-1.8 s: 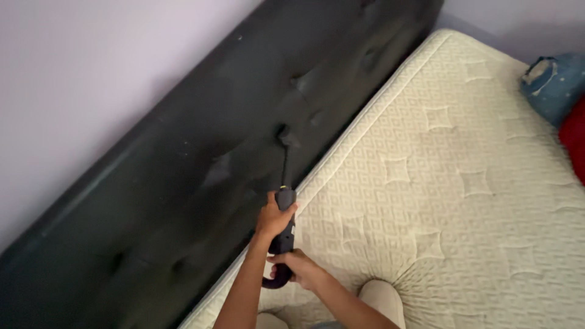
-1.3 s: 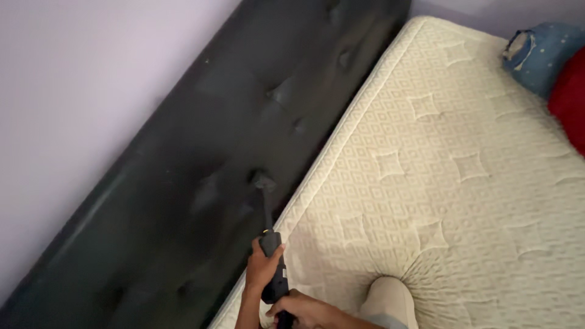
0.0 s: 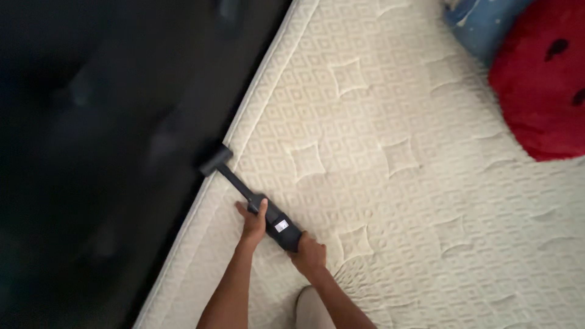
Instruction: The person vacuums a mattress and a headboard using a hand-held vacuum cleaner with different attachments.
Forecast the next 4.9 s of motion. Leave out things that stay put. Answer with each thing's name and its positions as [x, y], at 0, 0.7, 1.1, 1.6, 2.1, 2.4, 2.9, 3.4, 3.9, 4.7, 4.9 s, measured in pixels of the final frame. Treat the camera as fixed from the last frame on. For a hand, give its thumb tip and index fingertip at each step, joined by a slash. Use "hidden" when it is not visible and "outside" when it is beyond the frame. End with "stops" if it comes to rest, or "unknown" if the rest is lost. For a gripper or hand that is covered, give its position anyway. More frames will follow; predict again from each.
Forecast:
black hand-held vacuum cleaner: [265, 209] [296, 196] [296, 192] [285, 191] [249, 199] [204, 234] [134, 301] [134, 295] [161, 280] [204, 255] [213, 251]
left hand: [265, 201]/[236, 204] [302, 190]/[268, 189] [298, 188]/[266, 184] [283, 191]/[271, 185] [233, 206]/[233, 201] [187, 244]/[194, 238] [110, 308]/[129, 315] [112, 300]/[130, 310] [146, 279]/[159, 296] [187, 255]/[197, 271] [197, 252]/[203, 266]
right hand: [287, 254]/[302, 242] [320, 234]/[323, 223] [319, 233]/[325, 224] [308, 238]/[321, 222] [296, 203]/[298, 187] [255, 225]/[251, 212] [177, 275]/[166, 270] [177, 282]/[180, 271] [198, 283]/[208, 268] [242, 263]/[256, 249] [253, 261]/[267, 248]

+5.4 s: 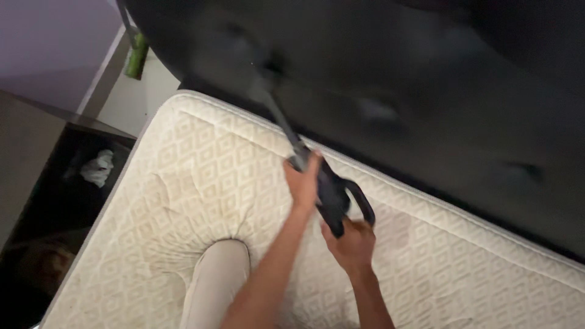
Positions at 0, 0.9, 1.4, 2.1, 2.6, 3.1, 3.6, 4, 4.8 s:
black hand-held vacuum cleaner: [318, 172] [286, 171] [310, 190] [331, 135] [263, 93] [356, 177] [388, 199] [404, 224] [320, 204]
left hand: [317, 152]/[300, 155] [286, 152]/[277, 157] [314, 174]/[302, 176] [337, 102]/[314, 99] [259, 68]/[247, 70] [381, 180]/[345, 156] [413, 209]/[377, 182] [430, 237]/[396, 206] [320, 196]/[305, 186]
right hand: [325, 224]/[338, 223] [293, 226]/[307, 227] [313, 248]/[325, 248] [342, 191]/[370, 194] [282, 179]/[300, 170] [345, 233]/[360, 237] [370, 256]/[382, 263] [381, 275]/[389, 284] [326, 257]/[346, 261]

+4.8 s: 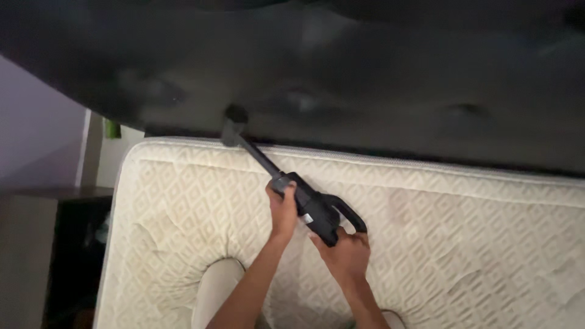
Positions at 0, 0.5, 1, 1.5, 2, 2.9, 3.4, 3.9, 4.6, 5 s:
black hand-held vacuum cleaner: [294, 187] [293, 195] [367, 220] [418, 239] [395, 191] [394, 170] [379, 209] [357, 219] [355, 231] [351, 230]
left hand: [292, 181]/[279, 175] [288, 188]/[276, 187] [376, 215]/[363, 212] [434, 247]/[422, 236] [413, 205]/[389, 179] [417, 183]/[375, 137] [397, 225]/[362, 185] [377, 233]/[344, 195] [373, 241]/[342, 213] [370, 236]/[342, 213]
right hand: [311, 236]/[333, 234] [307, 234]/[324, 234] [372, 266]/[393, 275] [411, 289]/[430, 300] [393, 243]/[414, 247] [355, 215]/[355, 221] [347, 253]/[345, 261] [332, 262]/[330, 274] [336, 279]/[336, 295] [341, 279]/[352, 293]

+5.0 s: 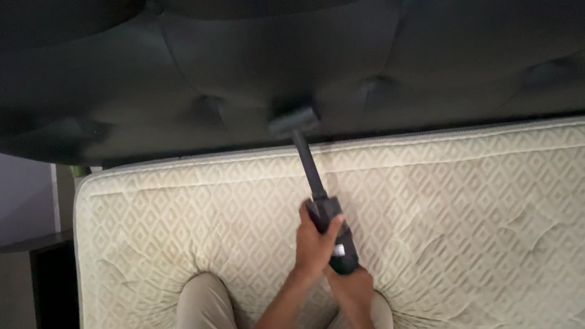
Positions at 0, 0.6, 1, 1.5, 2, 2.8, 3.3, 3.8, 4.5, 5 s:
black hand-held vacuum cleaner: [325, 213] [322, 198] [255, 104] [282, 149] [314, 203] [386, 196] [407, 205] [422, 199] [355, 187] [345, 192]
left hand: [341, 216]/[312, 198] [333, 191]/[316, 182] [269, 93]/[237, 75] [298, 143]/[269, 130] [306, 185]/[305, 194] [386, 182]/[364, 190] [420, 195]/[381, 181] [413, 225]/[399, 202] [299, 224]/[295, 222] [295, 232]/[292, 232]
right hand: [324, 263]/[339, 275] [320, 244]/[336, 246] [264, 176]/[287, 177] [284, 205]/[303, 210] [330, 237]/[350, 235] [401, 235]/[421, 237] [409, 254]/[427, 260] [424, 240]/[403, 240] [336, 206]/[366, 201] [326, 209]/[347, 201]

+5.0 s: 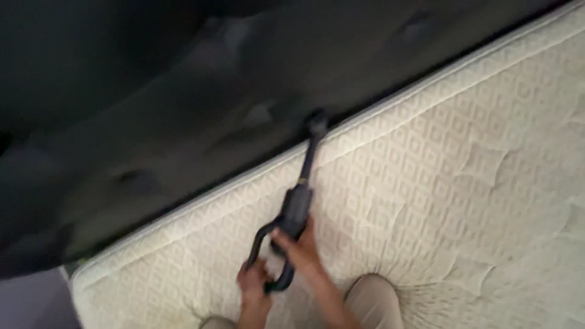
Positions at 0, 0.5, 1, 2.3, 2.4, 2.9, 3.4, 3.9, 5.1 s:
black hand-held vacuum cleaner: [296, 205] [353, 160] [272, 221] [334, 123] [322, 140] [239, 223] [260, 199] [314, 136] [317, 118]
left hand: [263, 260]/[261, 261] [305, 205]/[301, 209] [239, 278]/[239, 280] [270, 174]/[266, 175] [258, 194]/[254, 196] [212, 251]/[211, 254] [202, 259]/[202, 262] [241, 187]/[240, 184] [228, 183]/[233, 192]
right hand: [275, 232]/[299, 214] [336, 174]/[344, 169] [252, 246]/[279, 221] [299, 136]/[325, 132] [286, 155]/[313, 150] [210, 249]/[247, 214] [223, 216]/[275, 185] [277, 149]/[323, 131] [290, 114]/[336, 96]

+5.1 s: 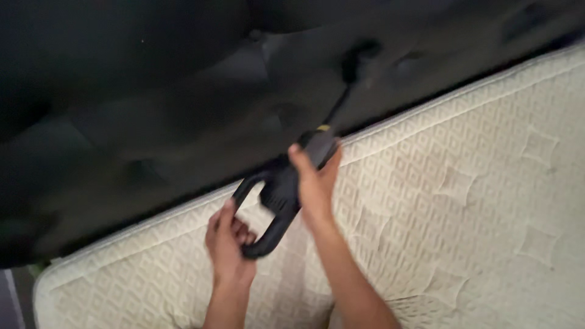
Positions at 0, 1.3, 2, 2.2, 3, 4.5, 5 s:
black hand-held vacuum cleaner: [315, 152] [296, 159] [264, 184] [250, 236] [323, 228] [382, 157] [378, 167]
left hand: [228, 205]/[232, 215] [228, 232]/[228, 242] [231, 200]/[250, 190] [224, 235]/[262, 218] [294, 256]/[289, 260] [356, 187]/[348, 185] [352, 196]/[349, 197]
right hand: [295, 146]/[331, 134] [270, 163]/[326, 133] [239, 192]/[287, 161] [245, 233]/[283, 210] [358, 240]/[377, 232] [429, 222]/[473, 195] [429, 226]/[472, 199]

